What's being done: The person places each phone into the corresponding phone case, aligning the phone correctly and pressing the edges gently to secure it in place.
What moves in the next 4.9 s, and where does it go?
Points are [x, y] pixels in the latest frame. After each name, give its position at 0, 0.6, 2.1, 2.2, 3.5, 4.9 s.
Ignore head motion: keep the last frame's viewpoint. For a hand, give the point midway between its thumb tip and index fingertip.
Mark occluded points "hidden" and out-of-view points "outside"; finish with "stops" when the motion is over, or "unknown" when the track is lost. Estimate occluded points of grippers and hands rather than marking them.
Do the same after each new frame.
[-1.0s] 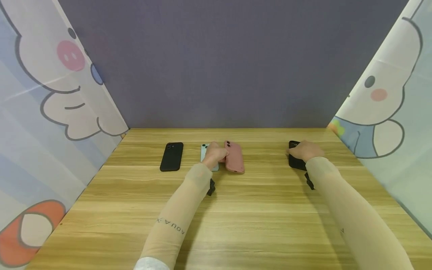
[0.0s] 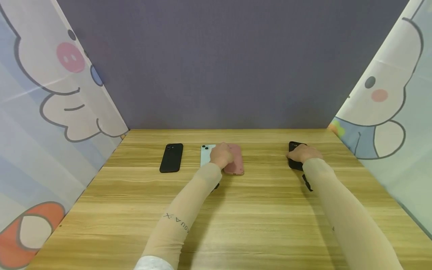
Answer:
black phone case: [296, 156] [296, 156] [296, 156] [296, 156] [297, 156] [276, 155]
left hand: [229, 160] [227, 158] [211, 159] [211, 159] [205, 156] [201, 152]
right hand: [298, 153] [298, 153] [298, 154] [298, 154] [298, 154] [275, 155]

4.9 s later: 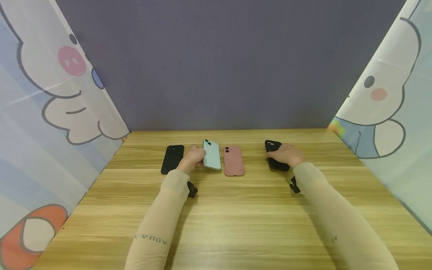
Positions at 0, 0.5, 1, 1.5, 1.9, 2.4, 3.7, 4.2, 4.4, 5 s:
light blue phone: [212, 154] [213, 152] [215, 153] [216, 152] [218, 152] [220, 150] [224, 151] stops
black phone case: [277, 155] [264, 153] [254, 153] [248, 152] [242, 151] [239, 148] [234, 148] stops
left hand: [201, 153] [203, 150] [205, 151] [208, 152] [210, 152] [213, 151] [219, 152] stops
right hand: [275, 155] [261, 156] [253, 158] [246, 156] [241, 154] [237, 152] [233, 146] [231, 147] stops

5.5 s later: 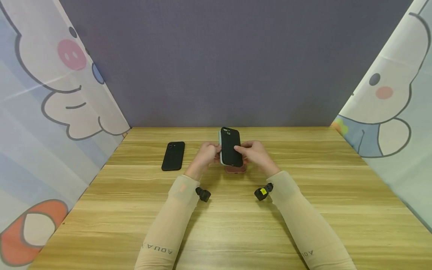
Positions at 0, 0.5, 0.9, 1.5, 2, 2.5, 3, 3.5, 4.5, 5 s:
black phone case: [232, 147] [231, 146] [231, 146] [230, 146] [231, 148] [233, 151] [234, 153] [235, 154] [235, 157] [236, 161]
right hand: [237, 148] [237, 149] [237, 149] [236, 149] [240, 146] [243, 144] [245, 141] [248, 140] [247, 142] [241, 142]

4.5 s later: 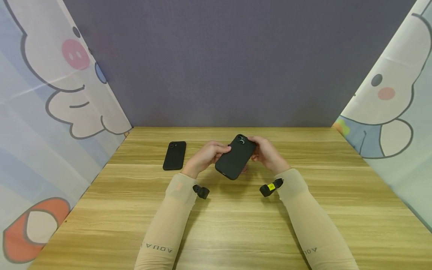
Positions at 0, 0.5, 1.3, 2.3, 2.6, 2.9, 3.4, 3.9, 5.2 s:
black phone case: [236, 157] [237, 161] [239, 152] [237, 146] [236, 145] [236, 144] [237, 145] [235, 144] [231, 139]
left hand: [227, 153] [227, 155] [231, 149] [221, 138] [219, 137] [218, 138] [219, 137] [216, 136] [214, 136]
right hand: [248, 142] [243, 142] [252, 136] [252, 134] [252, 134] [252, 136] [254, 134] [252, 135] [251, 137]

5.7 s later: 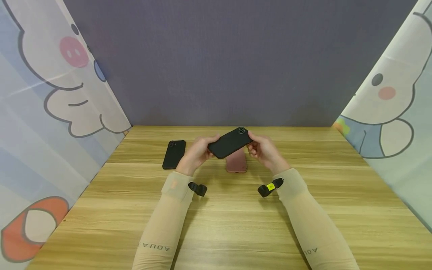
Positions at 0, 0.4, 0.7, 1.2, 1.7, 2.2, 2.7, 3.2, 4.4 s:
black phone case: [230, 143] [230, 139] [232, 139] [232, 143] [226, 138] [225, 137] [223, 140] [222, 140] [219, 141]
left hand: [220, 138] [218, 137] [222, 139] [225, 140] [220, 136] [218, 137] [222, 146] [226, 147] [215, 145]
right hand: [248, 136] [241, 140] [239, 143] [243, 145] [233, 148] [232, 152] [230, 156] [230, 157] [225, 156]

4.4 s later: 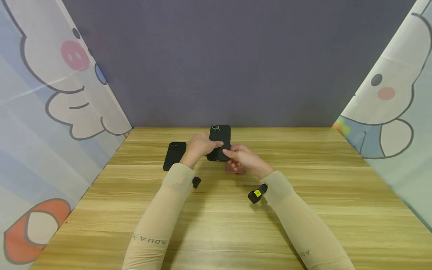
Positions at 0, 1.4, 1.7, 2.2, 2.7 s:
black phone case: [219, 143] [210, 159] stops
left hand: [215, 146] [201, 160] [201, 159] [203, 162] unknown
right hand: [225, 157] [215, 164] [214, 169] [215, 168] unknown

